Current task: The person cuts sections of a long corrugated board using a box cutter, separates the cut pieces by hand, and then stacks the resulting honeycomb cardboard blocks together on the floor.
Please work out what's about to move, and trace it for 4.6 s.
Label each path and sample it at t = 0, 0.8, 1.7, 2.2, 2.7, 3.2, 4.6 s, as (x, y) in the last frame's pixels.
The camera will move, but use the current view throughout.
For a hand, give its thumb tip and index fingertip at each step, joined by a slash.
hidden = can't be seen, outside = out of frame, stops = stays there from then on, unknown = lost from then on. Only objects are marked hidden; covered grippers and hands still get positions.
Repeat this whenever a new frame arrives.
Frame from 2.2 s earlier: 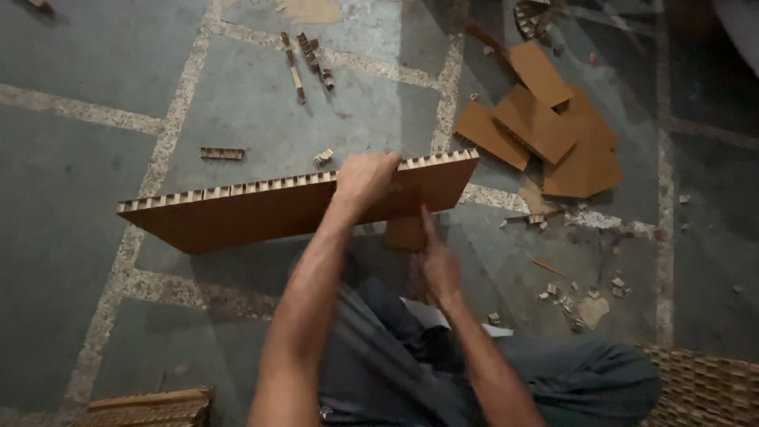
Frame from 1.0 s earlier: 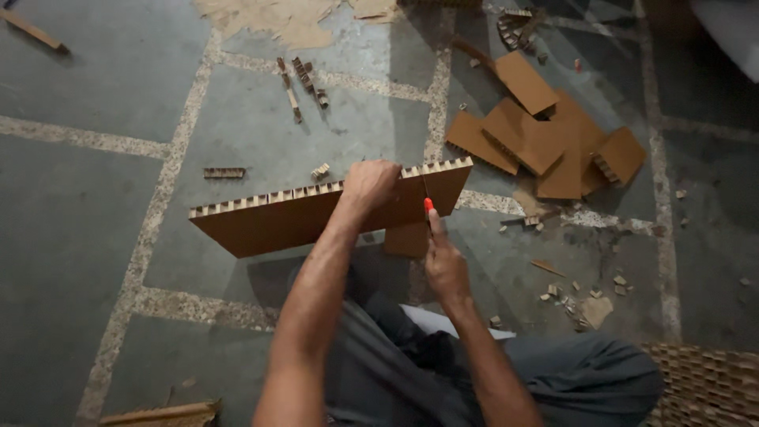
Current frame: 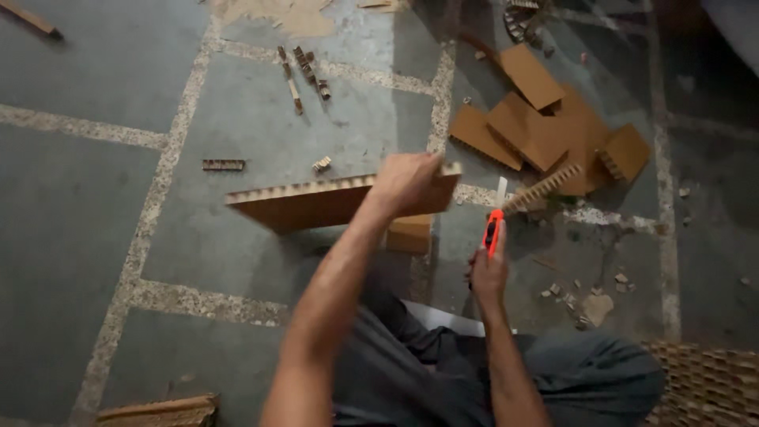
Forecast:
orange box cutter: (493, 231) (442, 216) (429, 255) (509, 252) (457, 218) (448, 213) (485, 237)
long honeycomb cardboard board: (342, 202) (374, 203) (348, 213) (416, 208) (415, 203) (407, 199) (440, 204)
brown cardboard block: (542, 191) (544, 240) stops
brown cardboard block: hidden hidden (456, 189) (521, 168) stops
left hand: (443, 183)/(431, 179) (385, 202)/(379, 182) (377, 196)/(373, 187) (404, 203)/(404, 185) (397, 198)/(392, 184) (388, 193)/(384, 181) (405, 199)/(404, 185)
right hand: (480, 250)/(501, 224) (436, 244)/(448, 211) (429, 267)/(431, 241) (490, 264)/(518, 239) (445, 247)/(459, 215) (440, 243)/(451, 210) (471, 257)/(494, 227)

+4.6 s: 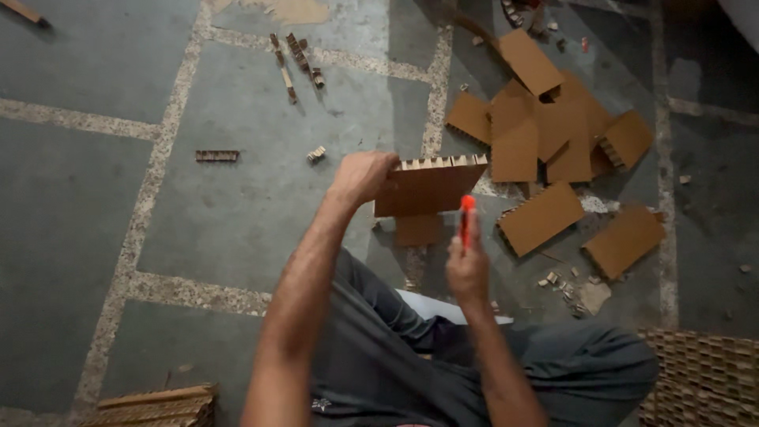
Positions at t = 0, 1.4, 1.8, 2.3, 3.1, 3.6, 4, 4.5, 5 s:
orange box cutter: (467, 218) (444, 238) (401, 218) (411, 225) stops
long honeycomb cardboard board: (427, 186) (385, 185) (342, 211) (355, 205) (431, 151) (432, 132) (432, 140) stops
long cardboard block: hidden (454, 145) (454, 145) (454, 145) (440, 127) (421, 112) (431, 119) stops
brown cardboard block: (541, 217) (541, 217) (541, 217) (541, 217) (440, 179) (440, 144) (435, 152) stops
brown cardboard block: (514, 145) (514, 145) (514, 145) (514, 145) (504, 144) (451, 182) (442, 157) stops
brown cardboard block: (549, 133) (549, 133) (549, 133) (549, 133) (549, 133) (549, 133) (517, 110) (458, 121) (556, 142)
brown cardboard block: (471, 117) (471, 117) (471, 117) (471, 117) (471, 117) (471, 117) (471, 117) (469, 160) (534, 165)
left hand: (392, 182)/(390, 168) (362, 183)/(352, 156) (304, 192)/(300, 183) (329, 185)/(320, 171) (437, 167)/(412, 138) (443, 164)/(398, 135) (433, 176)/(400, 135) (438, 168)/(407, 127) (437, 166)/(406, 123)
right hand: (459, 239)/(482, 208) (436, 253)/(445, 236) (394, 236)/(401, 218) (446, 222)/(458, 210) (494, 158)/(529, 145) (440, 195)/(443, 178) (510, 141)/(551, 106) (454, 151)/(481, 113) (548, 151)/(582, 135)

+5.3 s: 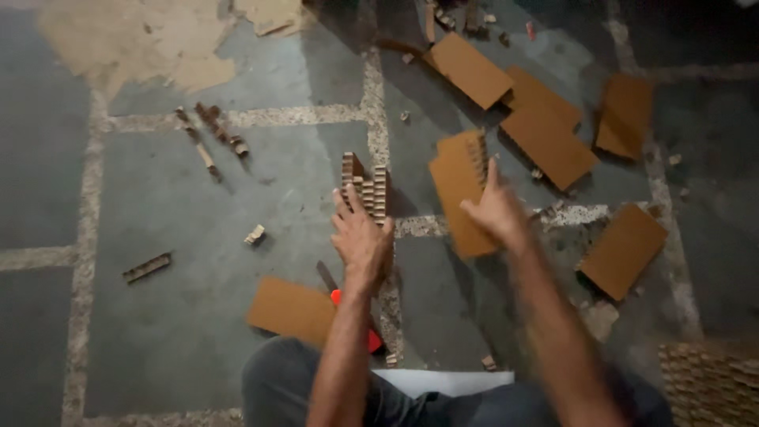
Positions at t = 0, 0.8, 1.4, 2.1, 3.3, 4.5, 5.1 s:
brown cardboard block: (468, 184) (419, 239) stops
brown cardboard block: (454, 202) (407, 216) stops
brown cardboard block: (623, 250) (617, 242) (660, 217) (607, 68) (612, 158) (519, 246) (520, 267)
brown cardboard block: (548, 146) (548, 146) (548, 146) (548, 146) (557, 200) (480, 239) (489, 233)
brown cardboard block: (543, 101) (543, 101) (543, 101) (543, 101) (496, 198) (457, 242) (476, 237)
brown cardboard block: (624, 115) (624, 115) (624, 115) (624, 115) (561, 132) (524, 182) (524, 182)
left hand: (391, 219)/(347, 186) (418, 243)/(371, 204) (427, 250)/(376, 207) (418, 244)/(367, 207) (416, 239)/(367, 199) (418, 238)/(370, 197) (413, 236)/(363, 199)
right hand: (461, 203)/(497, 156) (569, 224)/(618, 216) (598, 226)/(637, 208) (603, 116)/(620, 100) (622, 190)/(626, 171) (521, 257)/(514, 214) (525, 268)/(530, 257)

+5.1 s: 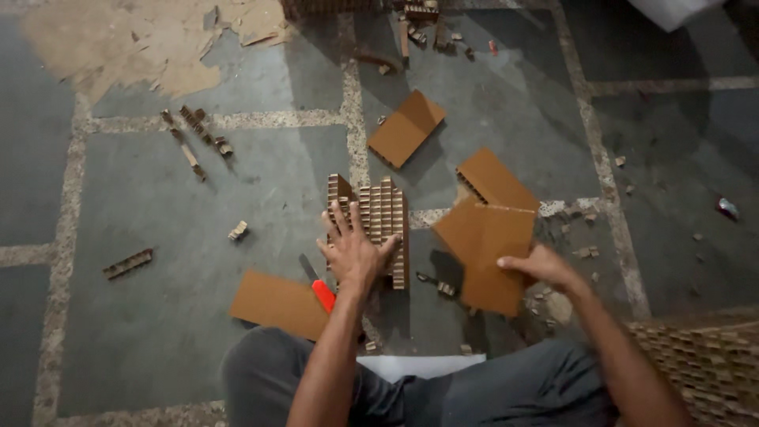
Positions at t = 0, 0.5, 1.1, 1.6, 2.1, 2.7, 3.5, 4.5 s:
brown cardboard block: (498, 261) (499, 291) (434, 223) (446, 235) stops
brown cardboard block: (468, 231) (488, 254) (423, 225) (434, 236) stops
brown cardboard block: (457, 235) (477, 253) (412, 229) (423, 239) stops
brown cardboard block: (496, 184) (496, 184) (496, 184) (501, 184) (499, 172) (407, 119) (553, 350) (631, 257)
brown cardboard block: (406, 128) (406, 128) (406, 128) (406, 128) (406, 128) (387, 151) (551, 354) (629, 256)
right hand: (503, 264)/(507, 255) (502, 295)/(508, 281) (415, 246)/(433, 227) (485, 207)/(499, 189) (501, 176)/(515, 165) (400, 126)/(429, 119) (591, 370)/(567, 327) (629, 286)/(679, 266)

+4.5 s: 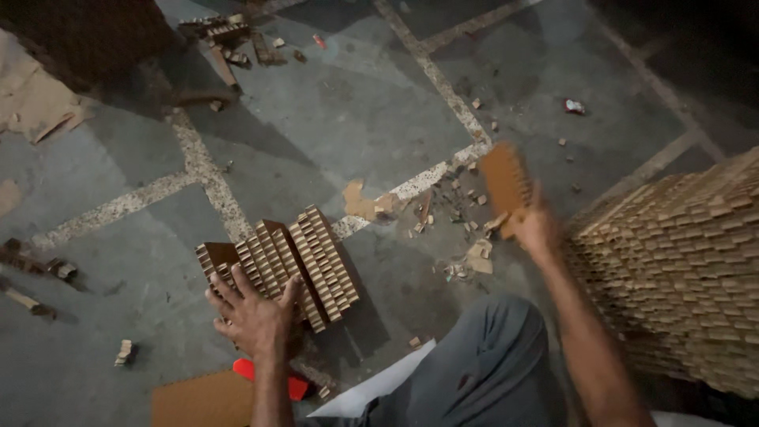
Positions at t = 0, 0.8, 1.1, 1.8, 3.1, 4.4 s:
brown cardboard block: (506, 190) (582, 143) (495, 150) (479, 222) (354, 149) (268, 143)
brown cardboard block: (500, 193) (579, 145) (491, 152) (477, 221) (360, 161) (269, 152)
right hand: (515, 216)/(541, 182) (567, 168)/(597, 156) (477, 193)/(500, 175) (478, 246)/(510, 212) (406, 165)/(395, 136) (311, 179)/(318, 147)

